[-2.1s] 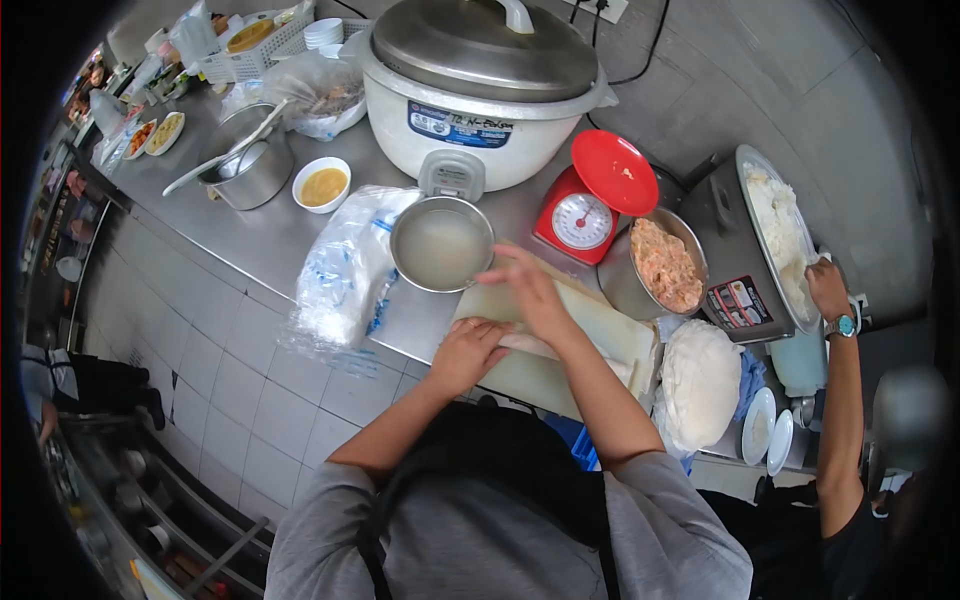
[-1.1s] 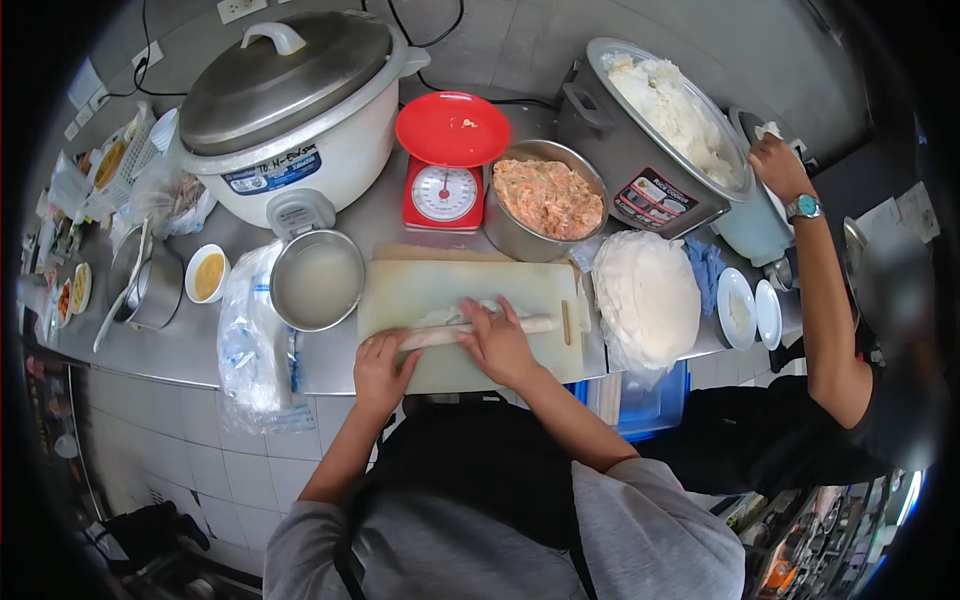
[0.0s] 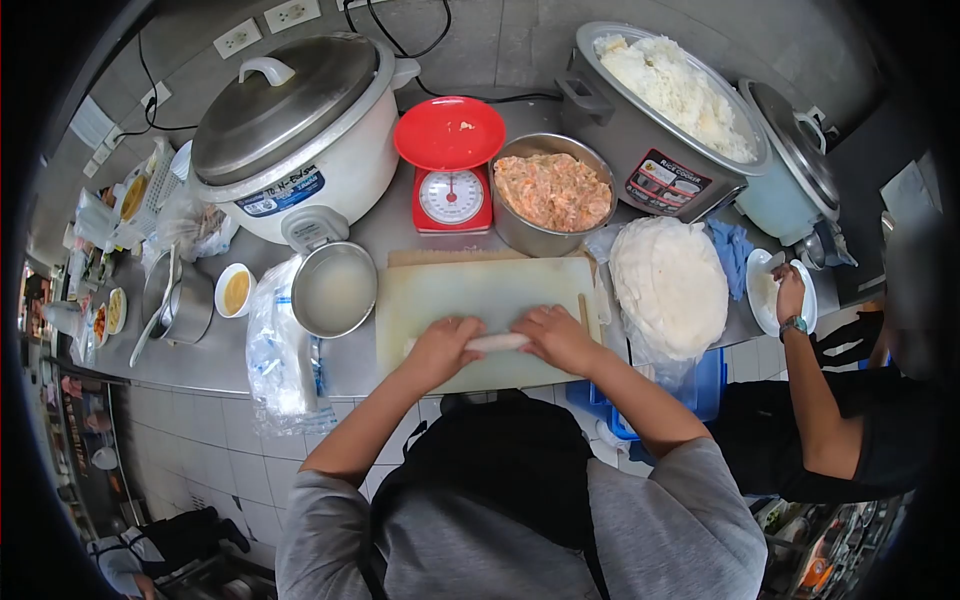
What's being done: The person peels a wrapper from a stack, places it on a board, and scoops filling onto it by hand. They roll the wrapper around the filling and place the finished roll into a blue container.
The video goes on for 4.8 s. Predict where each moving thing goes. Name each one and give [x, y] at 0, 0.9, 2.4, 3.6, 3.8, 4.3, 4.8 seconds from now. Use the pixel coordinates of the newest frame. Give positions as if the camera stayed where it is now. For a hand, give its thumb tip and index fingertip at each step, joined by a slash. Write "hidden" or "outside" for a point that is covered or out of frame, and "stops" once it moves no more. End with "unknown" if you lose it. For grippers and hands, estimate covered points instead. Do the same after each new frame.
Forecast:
rolled spring roll: [495, 343] [440, 325] [516, 382] [516, 297] [511, 294] [498, 304] [539, 317]
left hand: [477, 354]/[480, 336] [452, 318]/[448, 300] [564, 405]/[536, 399] [457, 305]/[469, 294] [515, 341]/[515, 321] [531, 309]/[524, 302] [583, 345]/[559, 333]
right hand: [524, 353]/[516, 332] [476, 349]/[471, 328] [601, 388]/[524, 377] [579, 296]/[562, 274] [541, 285]/[523, 253] [499, 353]/[497, 303] [574, 355]/[548, 321]

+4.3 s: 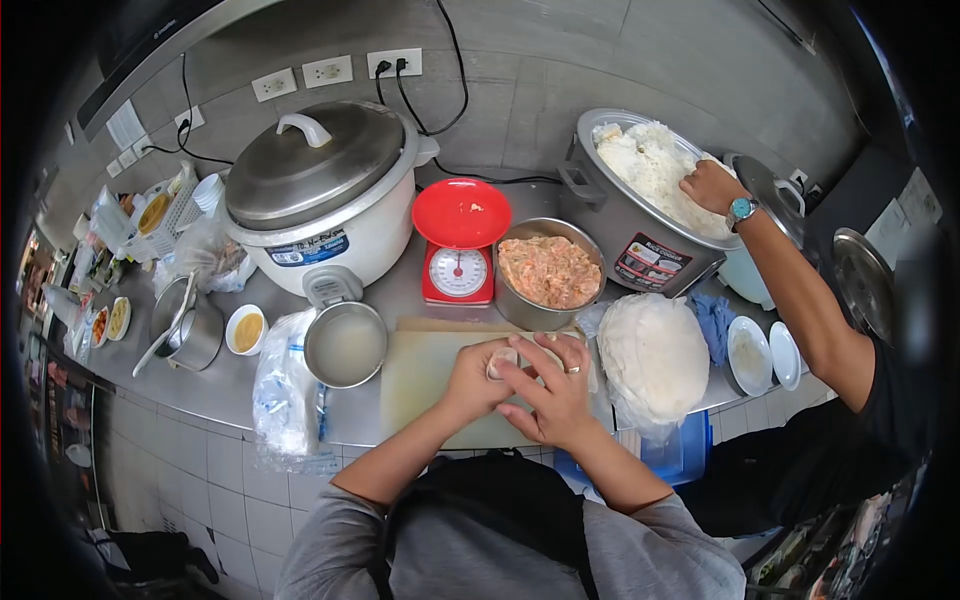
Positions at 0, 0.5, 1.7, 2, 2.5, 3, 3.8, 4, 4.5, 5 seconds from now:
rolled spring roll: [499, 367] [535, 378] [520, 345] [515, 339] [540, 388] [535, 400] [679, 467] [695, 466] [654, 442] [627, 468]
left hand: [527, 374]/[521, 367] [570, 402]/[551, 393] [553, 329]/[529, 336] [547, 328]/[528, 337] [471, 365]/[471, 357] [483, 378]/[475, 382] [534, 367]/[531, 358] [551, 369]/[544, 356] stops
right hand: [499, 408]/[500, 366] [563, 407]/[542, 381] [505, 389]/[519, 347] [536, 374]/[547, 328] [559, 411]/[560, 389] [553, 412]/[552, 403] [675, 475]/[673, 462] [693, 464]/[695, 460] [650, 444]/[655, 439] [630, 453]/[632, 438]

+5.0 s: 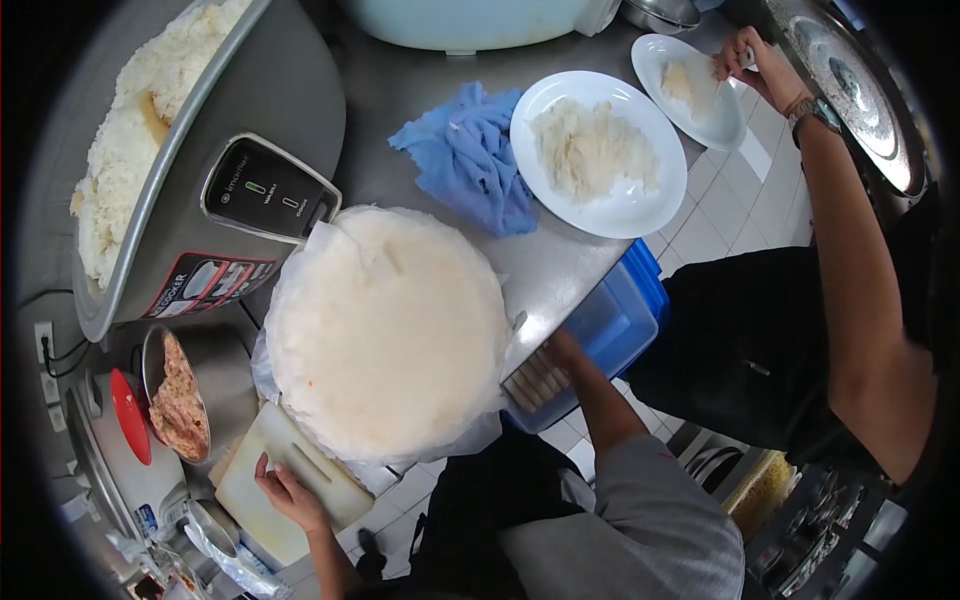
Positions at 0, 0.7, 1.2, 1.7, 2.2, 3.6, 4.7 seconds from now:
thin round wrapper with torn edge: hidden hidden hidden hidden [349, 367] [280, 488] [277, 492]
left hand: [275, 465]/[267, 456] [274, 464]/[270, 455] [280, 467]/[269, 457] [284, 500]/[273, 481] [327, 446]/[313, 425] [253, 519]/[234, 500] [253, 520]/[237, 511]
right hand: [544, 338]/[536, 318] [560, 356]/[548, 335] [490, 426]/[494, 422] [343, 445]/[333, 421] [380, 363]/[377, 365] [288, 476]/[267, 460] [290, 478]/[272, 472]

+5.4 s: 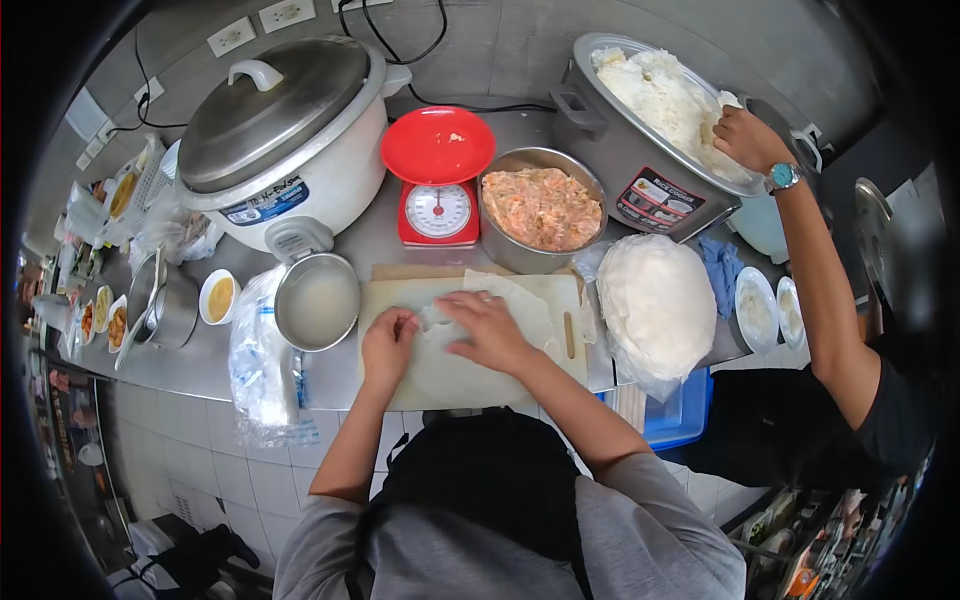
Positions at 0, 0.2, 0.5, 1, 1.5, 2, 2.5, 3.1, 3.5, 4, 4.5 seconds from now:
thin round wrapper: hidden hidden hidden hidden hidden [662, 302] [662, 302] [667, 301] [672, 300] [728, 285] [668, 337]
small torn wrapper scrap: hidden [429, 317] [477, 258] [609, 272] hidden hidden hidden hidden hidden hidden hidden
left hand: [416, 323]/[410, 320] [415, 331]/[411, 328] [409, 332]/[406, 330] [392, 348]/[384, 331] [400, 359]/[399, 340] [394, 347]/[391, 333] [469, 335]/[470, 317] [621, 318]/[630, 308] [636, 311]/[641, 304] [669, 322]/[677, 301] [658, 293]/[664, 290]
right hand: [456, 339]/[447, 314] [440, 319]/[438, 312] [475, 274]/[471, 270] [609, 286]/[615, 257] [541, 340]/[537, 315] [609, 309]/[614, 285] [642, 311]/[654, 294] [649, 311]/[661, 298] [669, 302]/[667, 299] [766, 301]/[757, 294] [747, 299]/[722, 279]

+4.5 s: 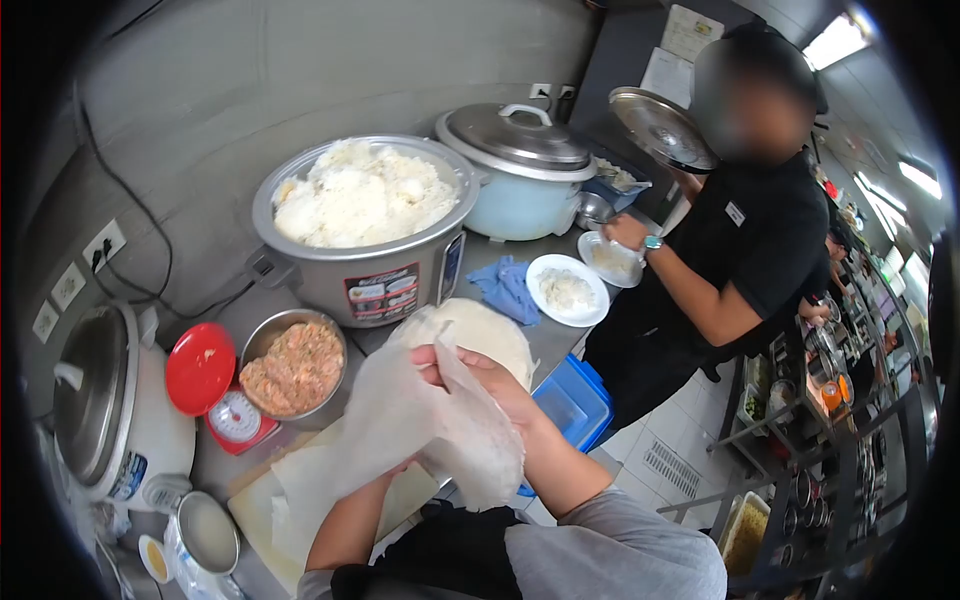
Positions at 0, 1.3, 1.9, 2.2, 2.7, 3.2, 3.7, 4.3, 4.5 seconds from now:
thin round wrapper: [427, 423] [302, 520] [311, 501] [307, 507] [330, 501] stops
torn strip of wrapper edge: hidden hidden hidden hidden hidden hidden [267, 463] [212, 464] [219, 471]
left hand: [405, 386]/[420, 372] [318, 527]/[295, 499] [293, 543]/[272, 520] [299, 551]/[274, 535] [309, 549]/[287, 528] [279, 478]/[270, 464] [263, 468]/[257, 461] [227, 467]/[224, 457] [265, 517]/[253, 513]
right hand: [444, 357]/[413, 356] [354, 484]/[348, 454] [352, 468]/[333, 442] [360, 481]/[343, 456] [376, 450]/[366, 443] [374, 467]/[360, 451] [305, 508]/[287, 484] [301, 493]/[283, 470] [349, 443]/[343, 435]

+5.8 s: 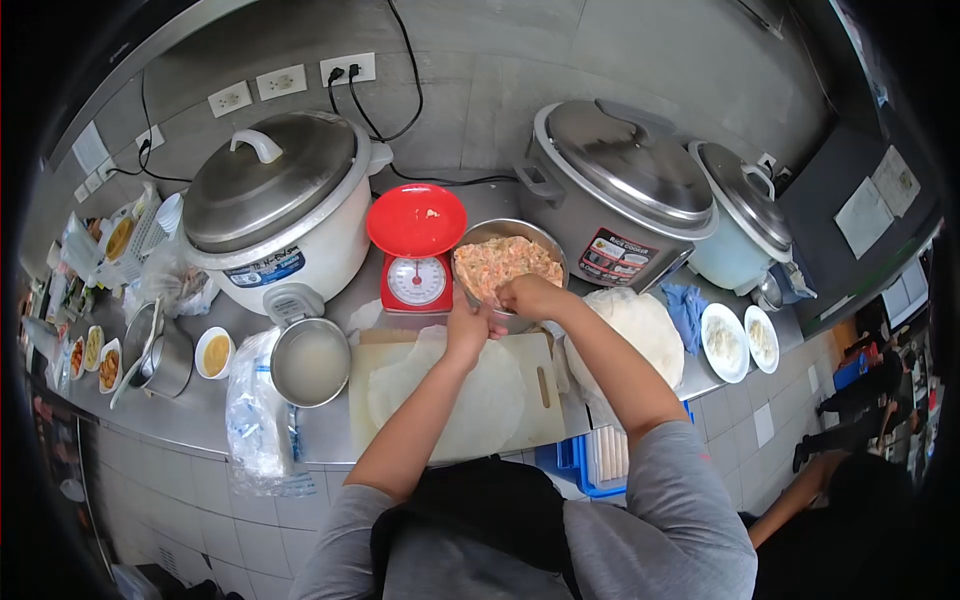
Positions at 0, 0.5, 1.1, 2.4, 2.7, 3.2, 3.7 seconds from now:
lump of minced meat filling: hidden hidden [504, 294] [409, 215] [409, 220] stops
left hand: [490, 299]/[462, 279] [490, 301]/[453, 281] [490, 300]/[452, 282] [388, 407]/[361, 380] stops
right hand: [508, 305]/[500, 303] [500, 243]/[502, 243] [509, 300]/[502, 288] [418, 220]/[402, 199] [420, 200]/[414, 191] [408, 194]/[408, 191] [391, 238]/[397, 218]

